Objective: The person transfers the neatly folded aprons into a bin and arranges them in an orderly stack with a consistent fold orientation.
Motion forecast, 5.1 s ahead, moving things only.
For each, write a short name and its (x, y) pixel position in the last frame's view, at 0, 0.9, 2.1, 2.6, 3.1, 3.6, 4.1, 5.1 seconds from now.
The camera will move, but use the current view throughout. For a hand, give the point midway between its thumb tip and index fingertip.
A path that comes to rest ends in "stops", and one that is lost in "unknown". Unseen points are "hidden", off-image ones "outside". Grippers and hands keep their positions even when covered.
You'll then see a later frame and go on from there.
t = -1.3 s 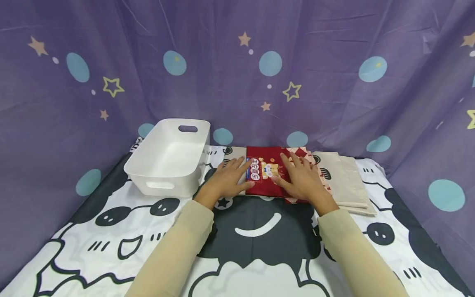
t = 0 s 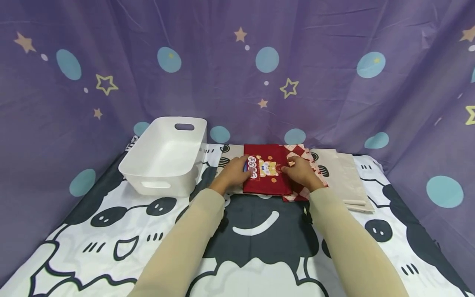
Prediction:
folded red apron with cartoon print: (266, 169) (267, 169) (269, 154) (265, 149) (258, 143) (249, 138) (238, 137) (219, 139)
left hand: (245, 163) (243, 166) (243, 153) (239, 147) (230, 140) (220, 135) (209, 134) (191, 136)
right hand: (280, 164) (280, 166) (284, 150) (282, 145) (275, 139) (267, 134) (256, 133) (237, 135)

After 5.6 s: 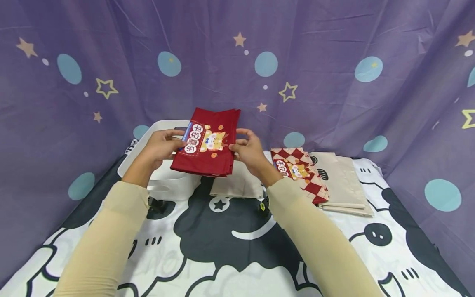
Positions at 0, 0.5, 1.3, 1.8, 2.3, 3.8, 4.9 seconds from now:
folded red apron with cartoon print: (209, 142) (199, 143) (185, 141) (176, 141) (168, 143) (171, 163) (171, 163)
left hand: (180, 138) (172, 140) (160, 137) (153, 138) (146, 139) (151, 143) (183, 139)
right hand: (227, 138) (218, 140) (206, 139) (199, 140) (192, 142) (208, 141) (234, 141)

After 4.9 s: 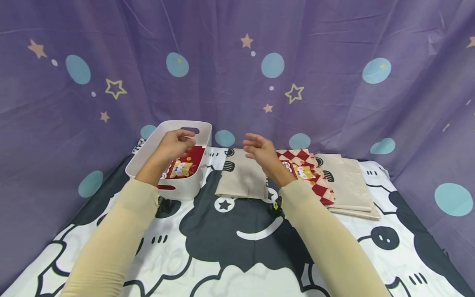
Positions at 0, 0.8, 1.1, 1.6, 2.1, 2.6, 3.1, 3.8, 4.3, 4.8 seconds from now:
folded beige apron with utensil print: (243, 174) (243, 174) (243, 174) (243, 174) (243, 174) (243, 174) (247, 173) (248, 171) (250, 168) (254, 162)
left hand: (189, 139) (215, 141) (222, 145) (228, 155) (223, 162) (222, 165) (223, 170) (228, 170) (229, 168) (232, 162)
right hand: (240, 141) (262, 143) (267, 146) (268, 155) (264, 164) (259, 171) (258, 171) (257, 173) (259, 171) (263, 164)

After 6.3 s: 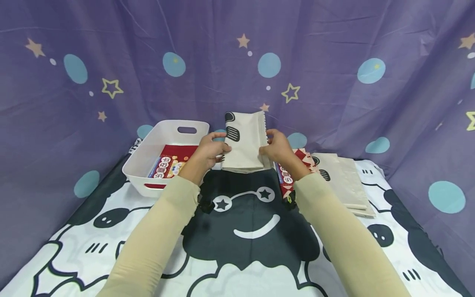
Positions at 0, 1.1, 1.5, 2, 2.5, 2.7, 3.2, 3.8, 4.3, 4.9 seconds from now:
folded beige apron with utensil print: (245, 142) (227, 139) (218, 139) (207, 141) (196, 141) (192, 142) (184, 142) (176, 143) (170, 144) (178, 160)
left hand: (224, 142) (205, 139) (196, 138) (185, 140) (175, 139) (171, 139) (163, 139) (156, 139) (152, 139) (147, 140)
right hand: (258, 141) (242, 137) (233, 137) (221, 140) (211, 140) (206, 141) (199, 142) (192, 146) (187, 147) (188, 148)

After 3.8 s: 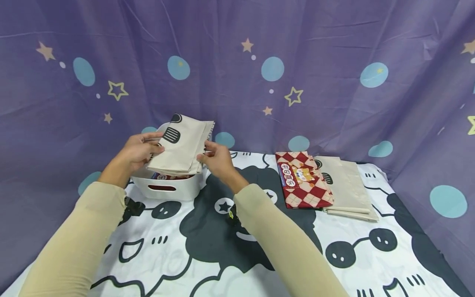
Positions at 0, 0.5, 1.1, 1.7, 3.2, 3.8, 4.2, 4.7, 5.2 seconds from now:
folded beige apron with utensil print: (183, 144) (177, 145) (187, 161) stops
left hand: (160, 141) (156, 141) (151, 141) (160, 144) (197, 144) (214, 145) (222, 147) (237, 156) (248, 162)
right hand: (196, 148) (191, 149) (191, 150) (202, 147) (244, 150) (269, 148) (286, 150) (301, 156) (314, 160)

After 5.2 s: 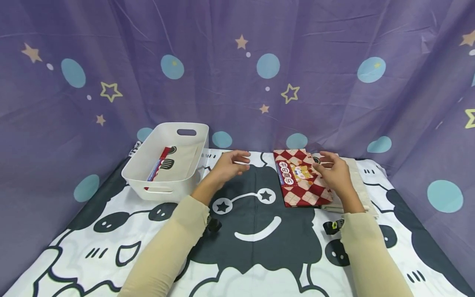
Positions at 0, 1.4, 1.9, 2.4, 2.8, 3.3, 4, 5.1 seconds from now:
folded red checkered apron: (301, 177) (301, 177) (301, 176) (302, 176) (303, 175) (303, 173) (302, 169) (294, 162)
left hand: (245, 161) (272, 179) (277, 180) (280, 181) (284, 180) (282, 180) (281, 176) (271, 170)
right hand: (312, 158) (317, 175) (316, 180) (316, 180) (315, 178) (313, 177) (312, 173) (304, 166)

